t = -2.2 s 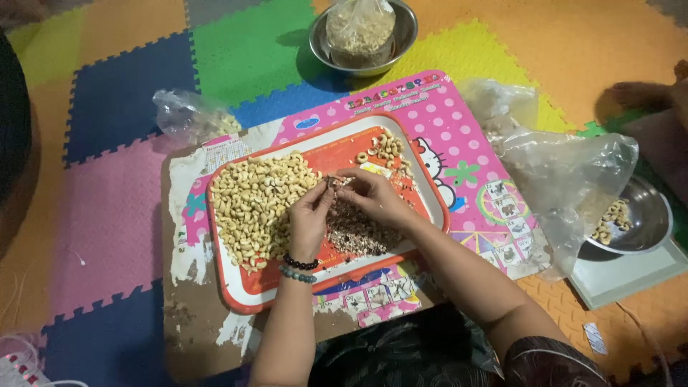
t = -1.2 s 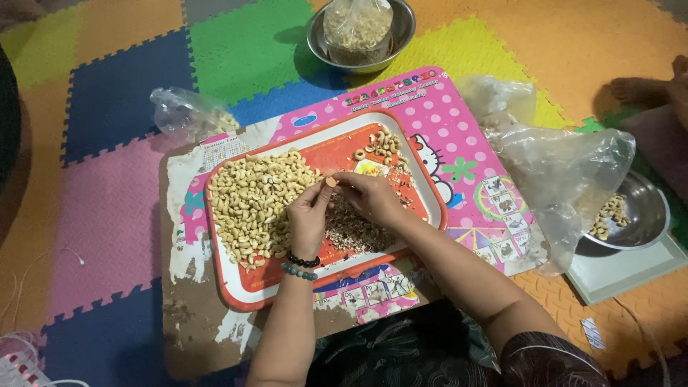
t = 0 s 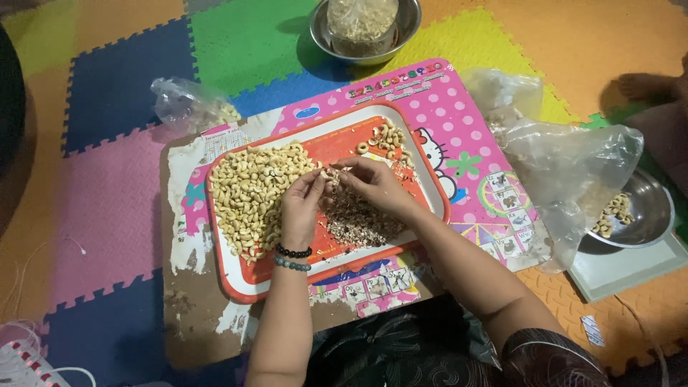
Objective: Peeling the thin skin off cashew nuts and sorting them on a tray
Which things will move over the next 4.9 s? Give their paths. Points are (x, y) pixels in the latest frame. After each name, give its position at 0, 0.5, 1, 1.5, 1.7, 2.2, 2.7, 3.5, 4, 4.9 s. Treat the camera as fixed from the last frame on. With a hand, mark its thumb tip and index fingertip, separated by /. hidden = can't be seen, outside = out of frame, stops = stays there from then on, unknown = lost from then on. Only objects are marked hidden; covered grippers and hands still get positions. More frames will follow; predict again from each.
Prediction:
small peeling knife: (332, 168) (330, 168) (333, 166) (332, 178) (337, 170) (337, 172) (336, 173) (337, 169) (336, 169) (351, 161)
left hand: (320, 177)/(322, 171) (321, 177)/(323, 169) (329, 181)/(327, 167) (330, 182)/(328, 171) (328, 180)/(327, 169) (333, 182)/(330, 170) (331, 183)/(329, 169) (323, 178)/(329, 178) (330, 180)/(323, 165) (331, 182)/(333, 175)
right hand: (342, 176)/(336, 164) (337, 185)/(331, 163) (339, 182)/(336, 161) (342, 179)/(333, 171) (341, 179)/(333, 165) (339, 183)/(332, 165) (340, 185)/(334, 169) (340, 178)/(336, 161) (340, 183)/(334, 164) (354, 167)/(346, 154)

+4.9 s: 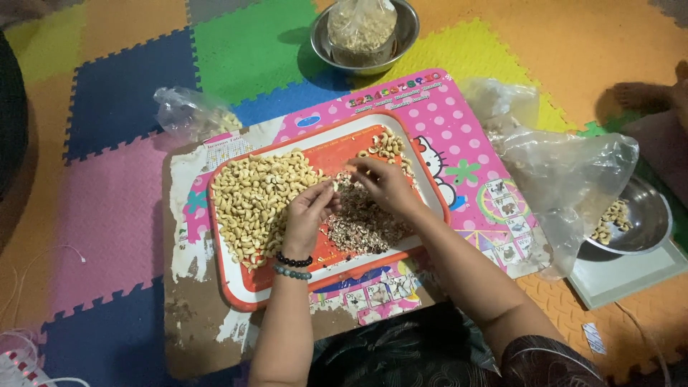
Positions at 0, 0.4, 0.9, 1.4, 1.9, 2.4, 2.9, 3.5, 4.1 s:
small peeling knife: (350, 168) (387, 132) (357, 153) (353, 154) (337, 180) (336, 188) (336, 185) (335, 186) (339, 180)
cashew nut: hidden hidden (362, 169) (328, 184) (331, 186) stops
left hand: (330, 188)/(332, 181) (318, 185)/(297, 167) (335, 191)/(332, 180) (327, 188)/(327, 178) (333, 192)/(327, 177) (333, 191)/(329, 183) (339, 191)/(329, 178) stops
right hand: (353, 173)/(346, 160) (390, 157)/(386, 132) (367, 174)/(358, 146) (355, 170)/(352, 151) (342, 189)/(335, 174) (348, 186)/(337, 178) (345, 190)/(335, 178) stops

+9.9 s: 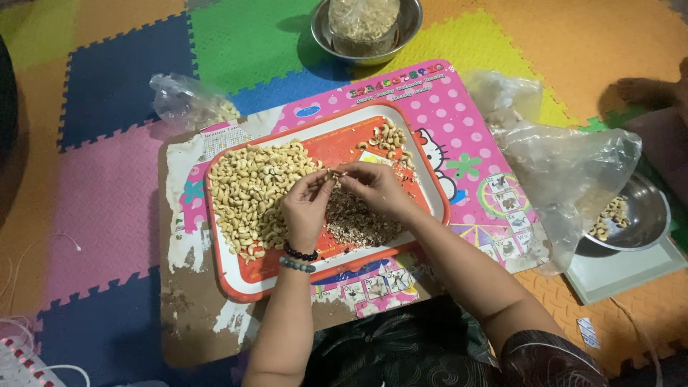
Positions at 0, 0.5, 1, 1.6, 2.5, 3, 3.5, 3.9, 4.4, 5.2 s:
small peeling knife: (337, 172) (338, 172) (337, 172) (338, 173) (339, 169) (402, 114) (380, 132) (354, 141) (338, 170) (338, 169)
cashew nut: hidden hidden hidden hidden hidden hidden hidden (343, 168) (330, 174) (332, 175)
left hand: (332, 181)/(324, 172) (333, 180)/(326, 172) (330, 181)/(323, 171) (332, 179)/(324, 172) (329, 177)/(330, 175) (300, 171)/(285, 158) (357, 192)/(355, 177) (334, 179)/(336, 166) (323, 176)/(324, 168) (331, 178)/(330, 170)
right hand: (342, 180)/(336, 169) (342, 176)/(335, 168) (338, 181)/(333, 166) (339, 181)/(333, 167) (342, 172)/(338, 167) (399, 136)/(406, 108) (380, 155)/(377, 131) (344, 172)/(352, 138) (341, 181)/(334, 163) (339, 180)/(334, 166)

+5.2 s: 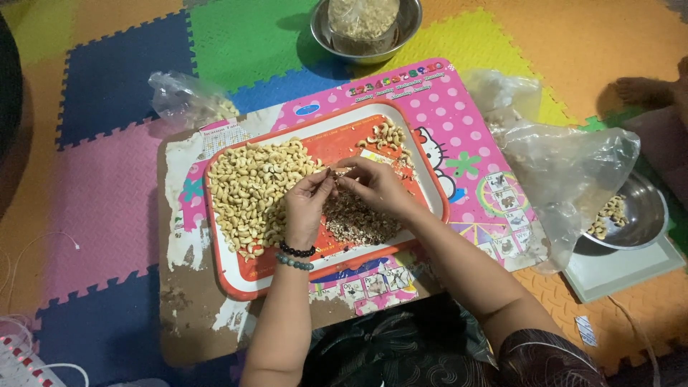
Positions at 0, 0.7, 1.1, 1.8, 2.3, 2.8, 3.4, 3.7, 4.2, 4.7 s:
small peeling knife: (339, 169) (339, 166) (337, 173) (408, 132) (355, 146) (344, 154) (337, 175) stops
cashew nut: hidden hidden hidden hidden (347, 170) (328, 170) (330, 176) stops
left hand: (331, 178)/(330, 170) (327, 176)/(327, 170) (326, 175)/(331, 176) (300, 168)/(274, 162) (347, 181)/(344, 163) (332, 176)/(328, 160) (333, 180)/(331, 171) (335, 180)/(336, 172) (332, 177)/(337, 172) (329, 176)/(336, 174)
right hand: (339, 180)/(334, 165) (341, 177)/(335, 160) (347, 175)/(337, 166) (406, 154)/(402, 127) (350, 174)/(354, 143) (353, 162)/(340, 150) (343, 181)/(335, 170) stops

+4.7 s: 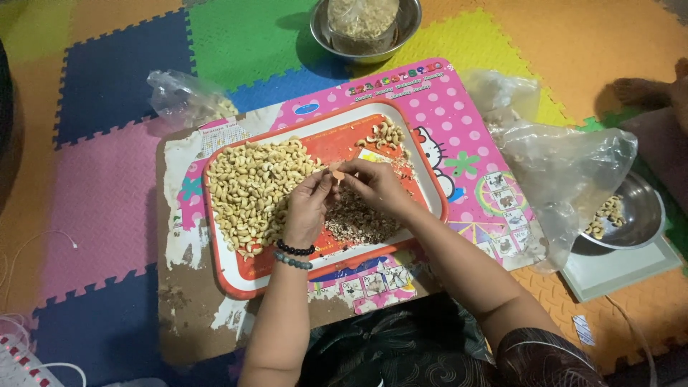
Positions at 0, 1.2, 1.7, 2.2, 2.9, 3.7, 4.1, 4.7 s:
left hand: (328, 176)/(335, 173) (324, 177)/(321, 164) (328, 179)/(327, 163) (329, 178)/(331, 168) (331, 178)/(332, 172) (333, 176)/(329, 163) (334, 177)/(329, 164) (325, 174)/(331, 171)

